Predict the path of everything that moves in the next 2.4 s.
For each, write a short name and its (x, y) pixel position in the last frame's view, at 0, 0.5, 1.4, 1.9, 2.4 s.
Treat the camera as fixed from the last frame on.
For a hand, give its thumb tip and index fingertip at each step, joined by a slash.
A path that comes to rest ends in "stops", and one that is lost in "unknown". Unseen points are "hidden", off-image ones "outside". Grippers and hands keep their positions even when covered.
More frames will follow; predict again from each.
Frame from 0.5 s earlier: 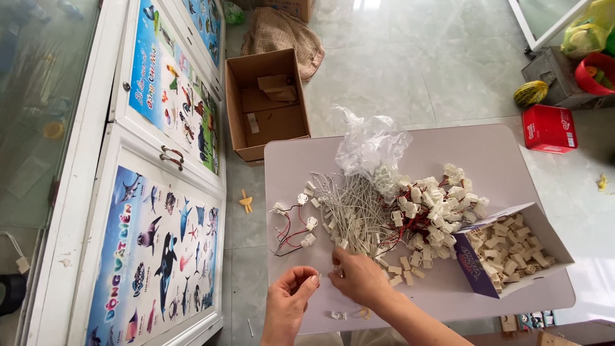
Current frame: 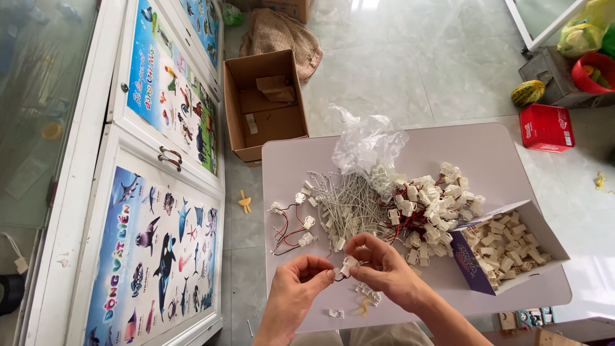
white connector with red and black wires: (349, 265) (352, 260) (342, 255) (317, 220) (317, 220)
left hand: (331, 272)/(333, 270) (337, 271)/(324, 270) (341, 261)/(327, 250) (323, 273)/(313, 249) (328, 265)/(344, 268)
right hand: (352, 271)/(349, 260) (355, 264)/(345, 250) (345, 262)/(338, 247) (363, 264)/(359, 272) (356, 262)/(346, 245)

